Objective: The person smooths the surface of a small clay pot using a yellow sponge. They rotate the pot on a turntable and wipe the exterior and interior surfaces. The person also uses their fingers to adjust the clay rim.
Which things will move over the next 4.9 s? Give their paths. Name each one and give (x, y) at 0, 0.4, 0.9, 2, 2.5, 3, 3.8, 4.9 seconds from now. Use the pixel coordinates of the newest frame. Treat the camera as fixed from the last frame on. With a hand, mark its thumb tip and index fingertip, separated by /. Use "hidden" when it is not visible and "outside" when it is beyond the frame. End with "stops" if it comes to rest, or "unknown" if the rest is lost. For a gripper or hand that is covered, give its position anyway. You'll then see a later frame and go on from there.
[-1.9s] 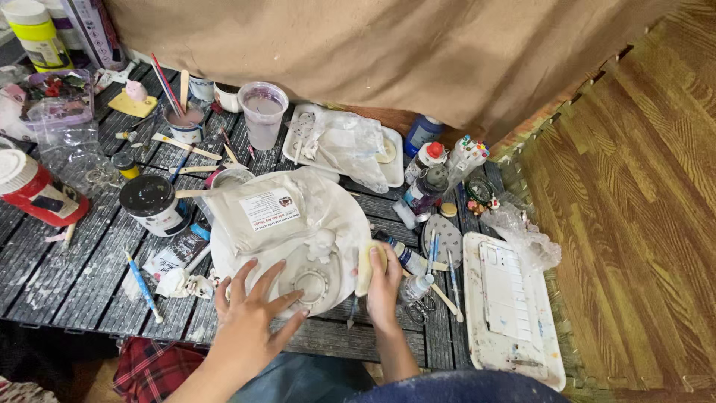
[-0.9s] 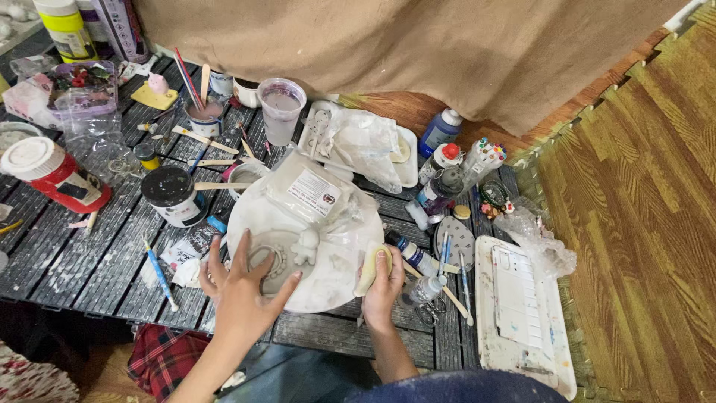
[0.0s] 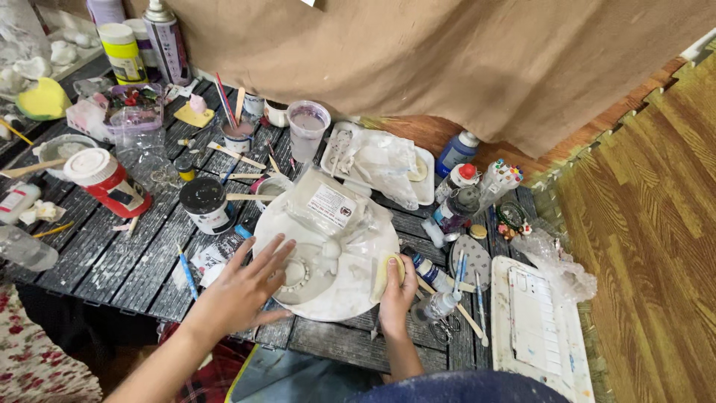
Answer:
left hand: (291, 312)/(281, 267) (303, 318)/(294, 290) (312, 331)/(309, 272) (294, 280)/(295, 244) (294, 268)/(292, 228) (265, 271)/(265, 243) (282, 307)/(273, 266) (280, 323)/(258, 283)

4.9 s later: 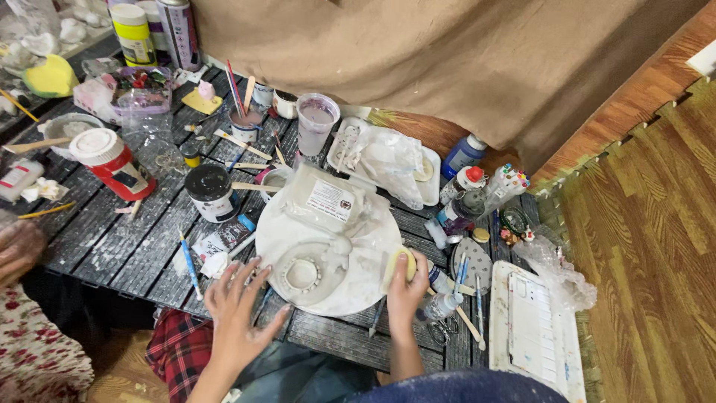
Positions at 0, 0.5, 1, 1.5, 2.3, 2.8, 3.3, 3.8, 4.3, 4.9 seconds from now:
yellow round sponge: (397, 266) (352, 340) (363, 340) (353, 347) (350, 354) (394, 264) (367, 277) (375, 280) stops
small clay pot with figurine on oval base: (310, 270) (329, 278) (342, 278) (344, 280) (342, 279) (333, 277) (312, 264) (312, 251) stops
labelled plastic packet of clay: (324, 200) (328, 205) (308, 209) (310, 209) (312, 207) (317, 203) (327, 192) stops
left hand: (285, 309)/(267, 269) (315, 330)/(291, 286) (320, 339)/(306, 292) (332, 338)/(314, 274) (328, 352)/(311, 294) (289, 316)/(278, 263) (321, 299)/(287, 238) (333, 300)/(323, 261) (329, 301)/(316, 265) (326, 302)/(320, 271)
right hand: (403, 257)/(403, 253) (331, 337)/(343, 300) (357, 328)/(365, 299) (345, 341)/(363, 297) (335, 357)/(351, 306) (400, 261)/(407, 246) (374, 271)/(381, 261) (383, 273)/(391, 263) (384, 271)/(390, 262) (380, 277)/(390, 266)

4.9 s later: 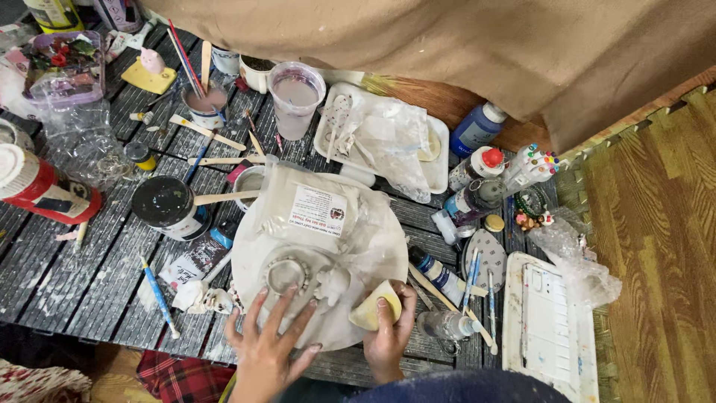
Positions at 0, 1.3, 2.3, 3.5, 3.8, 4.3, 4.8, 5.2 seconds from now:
yellow round sponge: (376, 307) (381, 306) (385, 304) (380, 307) (383, 301) (366, 317) (362, 317) (366, 299)
white round turntable: (320, 264) (320, 264) (320, 264) (320, 264) (320, 264) (335, 274) (326, 275) (326, 275)
labelled plastic packet of clay: (311, 207) (311, 207) (311, 207) (311, 207) (311, 207) (336, 221) (324, 221) (324, 221)
left hand: (319, 343)/(310, 307) (295, 330)/(253, 256) (290, 325)/(263, 260) (306, 353)/(287, 324) (309, 345)/(294, 318) (333, 355)/(309, 326) (335, 346)/(307, 317) (298, 346)/(256, 314)
right hand: (382, 302)/(393, 285) (388, 298)/(396, 282) (392, 297)/(403, 282) (386, 300)/(396, 284) (386, 292)/(396, 281) (370, 306)/(375, 292) (366, 306)/(374, 290) (358, 295)/(365, 270)

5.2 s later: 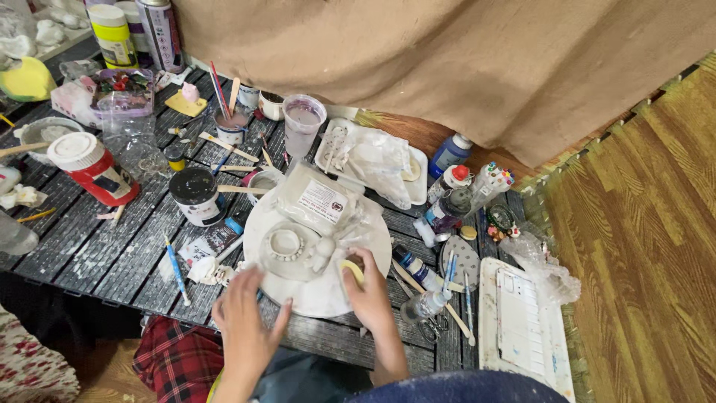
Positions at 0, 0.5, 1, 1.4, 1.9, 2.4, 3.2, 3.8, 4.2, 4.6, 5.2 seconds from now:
yellow round sponge: (351, 272) (339, 266) (337, 265) (346, 282) (335, 283) stops
small scrap of clay: hidden hidden hidden hidden (321, 288) (296, 301) (304, 310) (313, 312) (317, 314) (318, 314) (363, 237)
left hand: (292, 305)/(259, 271) (299, 283)/(245, 222) (284, 279)/(249, 236) (283, 299)/(274, 279) (302, 319)/(296, 306) (290, 318)/(283, 305) (293, 321)/(299, 309) (303, 326)/(308, 315) (309, 338)/(308, 325) (313, 338)/(312, 324) (320, 340)/(319, 306)
right hand: (345, 270)/(351, 250) (336, 272)/(331, 260) (328, 281)/(321, 266) (331, 284)/(336, 267) (320, 302)/(323, 291) (303, 318)/(299, 307) (304, 324)/(310, 310) (314, 324)/(320, 314) (316, 334)/(314, 326) (327, 326)/(328, 321) (365, 242)/(364, 228)

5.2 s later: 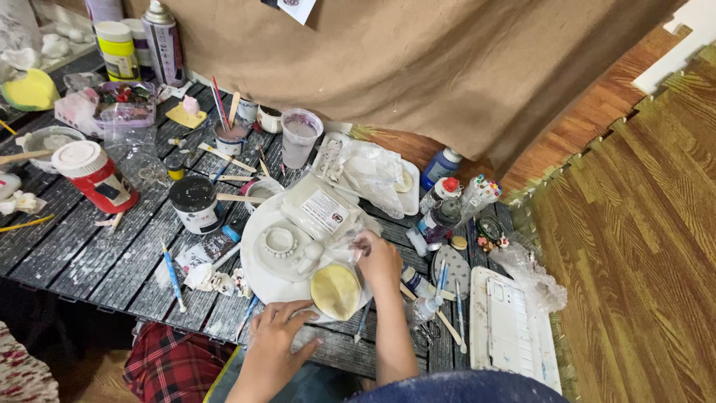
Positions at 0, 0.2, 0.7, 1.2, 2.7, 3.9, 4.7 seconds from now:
yellow round sponge: (335, 290) (335, 290) (335, 290) (335, 290) (365, 248) (361, 267) (362, 265)
small clay pot with figurine on oval base: (288, 249) (288, 249) (288, 249) (287, 250) (320, 279) (302, 276) (308, 281)
labelled plastic packet of clay: (320, 210) (320, 210) (320, 210) (320, 210) (287, 225) (301, 217) (303, 219)
left hand: (316, 347)/(315, 314) (316, 348)/(316, 315) (317, 343)/(317, 313) (287, 292)/(248, 223) (305, 315)/(274, 264) (302, 311)/(265, 264) (321, 319)/(289, 260)
right hand: (359, 253)/(359, 240) (351, 245)/(363, 233) (346, 249)/(353, 214) (339, 284)/(343, 270) (336, 314)/(349, 289) (331, 307)/(336, 283) (340, 304)/(349, 279)

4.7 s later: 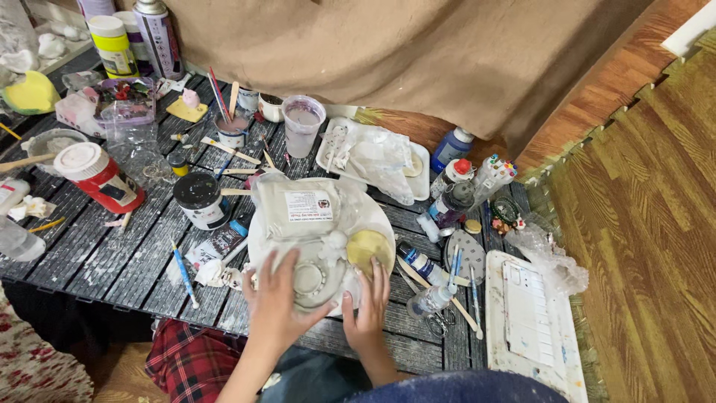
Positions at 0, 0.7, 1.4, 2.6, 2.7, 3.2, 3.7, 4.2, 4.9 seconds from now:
yellow round sponge: (369, 251) (369, 251) (369, 251) (371, 252) (368, 254) (342, 274) hidden hidden (353, 261)
small clay pot with figurine on oval base: (313, 272) (323, 268) (311, 258) (285, 315) (270, 323) (256, 323) (273, 311) (274, 310) (279, 308)
left hand: (329, 308)/(294, 250) (326, 305)/(310, 231) (314, 275)/(315, 236) (266, 318)/(296, 271) (238, 328)/(288, 274) (200, 329)/(267, 285) (243, 318)/(288, 285) (255, 312)/(283, 274) (285, 307)/(285, 277)
right hand: (349, 293)/(357, 267) (349, 292)/(359, 267) (320, 308)/(339, 280) (349, 278)/(375, 226) (352, 267)/(371, 231) (330, 274)/(335, 261) (282, 345)/(271, 335) (331, 301)/(326, 290) (410, 300)/(447, 282)

